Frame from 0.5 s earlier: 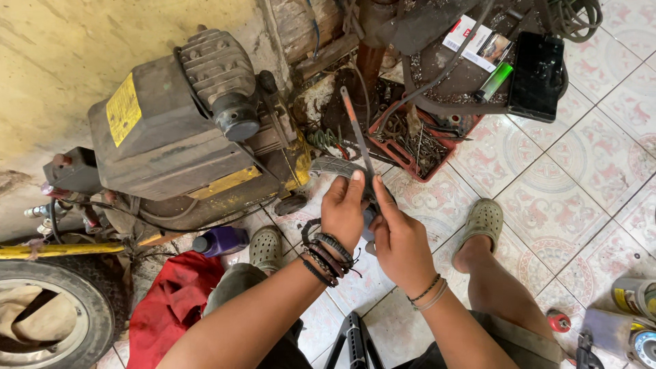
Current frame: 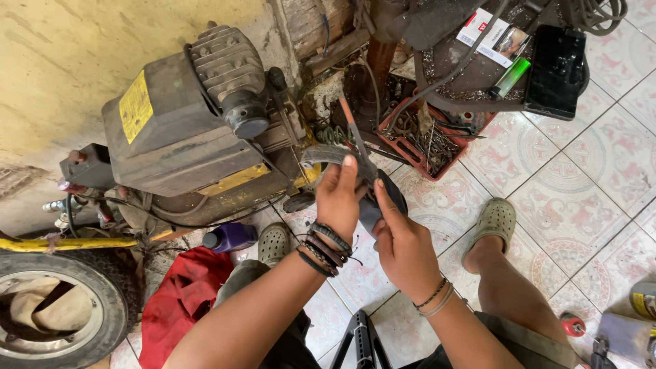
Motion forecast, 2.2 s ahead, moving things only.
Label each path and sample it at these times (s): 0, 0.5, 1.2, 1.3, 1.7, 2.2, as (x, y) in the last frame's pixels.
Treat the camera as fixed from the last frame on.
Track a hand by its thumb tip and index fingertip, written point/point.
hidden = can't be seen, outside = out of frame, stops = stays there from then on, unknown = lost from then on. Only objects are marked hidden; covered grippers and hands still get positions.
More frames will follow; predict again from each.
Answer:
hacksaw blade with orange marking: (359, 141) (353, 143) (355, 138) (363, 131) (358, 139) (372, 130)
black rubber inner tube: (344, 156) (336, 149) (342, 155) (351, 164) (341, 150) (360, 167)
left hand: (352, 160)/(362, 167) (344, 149)/(342, 152) (351, 158)/(351, 159) (363, 168)/(368, 175) (351, 157)/(353, 156) (372, 176)/(377, 181)
right hand: (388, 224)/(377, 186) (387, 229)/(375, 191) (389, 225)/(376, 187) (393, 222)/(384, 183) (391, 228)/(378, 189) (400, 220)/(390, 180)

